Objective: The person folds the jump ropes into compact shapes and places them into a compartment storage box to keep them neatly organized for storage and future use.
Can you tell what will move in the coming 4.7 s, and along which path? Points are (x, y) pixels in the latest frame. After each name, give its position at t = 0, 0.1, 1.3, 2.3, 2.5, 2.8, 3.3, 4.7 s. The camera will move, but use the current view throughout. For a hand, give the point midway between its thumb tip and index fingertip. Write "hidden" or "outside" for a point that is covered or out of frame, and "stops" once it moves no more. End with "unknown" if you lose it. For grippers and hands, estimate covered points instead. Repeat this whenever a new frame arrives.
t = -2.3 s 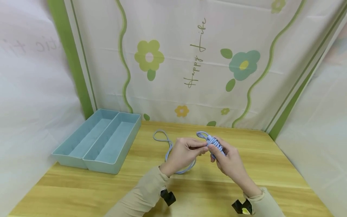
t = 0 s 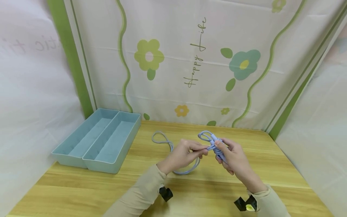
light blue jump rope: (217, 148) (218, 148) (220, 144) (221, 148) (218, 152) (214, 159) (208, 160) (217, 142)
left hand: (209, 153) (209, 152) (209, 155) (202, 149) (199, 149) (198, 149) (199, 149) (210, 147)
right hand: (215, 144) (216, 144) (216, 144) (219, 150) (216, 155) (206, 160) (201, 161) (213, 141)

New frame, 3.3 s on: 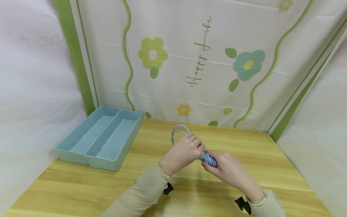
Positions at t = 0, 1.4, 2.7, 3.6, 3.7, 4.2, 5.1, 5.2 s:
light blue jump rope: (209, 160) (219, 142) (220, 144) (219, 148) (220, 149) (232, 142) (229, 147) (229, 146)
left hand: (201, 149) (213, 147) (216, 150) (219, 151) (218, 150) (211, 150) (205, 154) (205, 154)
right hand: (203, 161) (216, 141) (216, 142) (217, 143) (219, 142) (230, 136) (229, 143) (228, 143)

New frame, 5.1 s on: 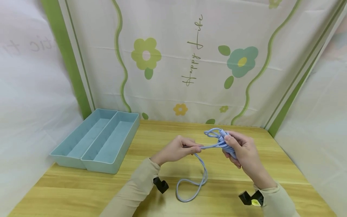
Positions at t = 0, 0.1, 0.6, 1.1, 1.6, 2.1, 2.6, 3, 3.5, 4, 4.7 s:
light blue jump rope: (225, 144) (225, 144) (215, 151) (210, 160) (208, 163) (207, 162) (207, 160) (207, 158) (211, 155) (216, 147) (218, 146)
left hand: (202, 152) (202, 152) (200, 150) (198, 157) (201, 155) (200, 157) (200, 154) (200, 151) (202, 150) (207, 145) (212, 145)
right hand: (224, 141) (224, 140) (213, 150) (203, 161) (199, 162) (198, 163) (198, 161) (200, 156) (204, 153) (209, 145) (212, 142)

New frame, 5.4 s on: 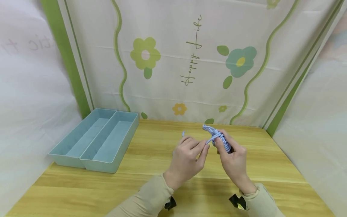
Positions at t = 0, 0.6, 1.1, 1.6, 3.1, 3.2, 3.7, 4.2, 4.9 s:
light blue jump rope: (221, 140) (216, 142) (218, 141) (222, 139) (227, 138) (226, 138) (225, 138) (222, 139) (229, 137)
left hand: (209, 145) (211, 147) (211, 149) (212, 151) (205, 143) (204, 138) (212, 149) (212, 156) (212, 154)
right hand: (218, 138) (218, 136) (214, 138) (218, 136) (224, 132) (223, 133) (223, 134) (217, 138) (226, 133)

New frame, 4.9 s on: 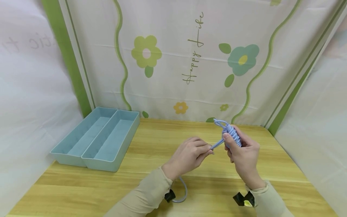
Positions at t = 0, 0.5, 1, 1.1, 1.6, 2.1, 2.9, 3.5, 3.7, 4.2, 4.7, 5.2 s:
light blue jump rope: (232, 136) (223, 143) (210, 158) (209, 159) (208, 159) (207, 160) (205, 162) (207, 156) (207, 155) (209, 153) (214, 149) (217, 145)
left hand: (214, 153) (208, 152) (200, 156) (199, 156) (196, 153) (200, 152) (205, 155) (203, 149) (203, 148) (205, 146) (207, 144) (209, 146)
right hand: (228, 132) (217, 139) (203, 162) (201, 163) (200, 159) (201, 161) (203, 167) (201, 159) (202, 159) (202, 158) (208, 151) (212, 144)

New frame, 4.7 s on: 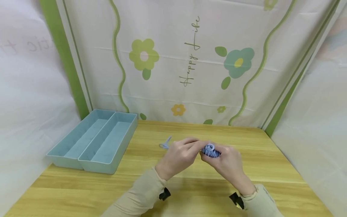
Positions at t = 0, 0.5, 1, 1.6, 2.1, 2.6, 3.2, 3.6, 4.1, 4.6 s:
light blue jump rope: (210, 151) (214, 146) (217, 142) (208, 152) (204, 163) (204, 163) (211, 146) (215, 143) (217, 141) (216, 140)
left hand: (204, 145) (206, 147) (201, 149) (200, 135) (202, 146) (198, 149) (200, 146) (205, 148) stops
right hand: (205, 152) (209, 145) (213, 143) (205, 153) (200, 168) (201, 167) (208, 147) (210, 144) (212, 146) (212, 146)

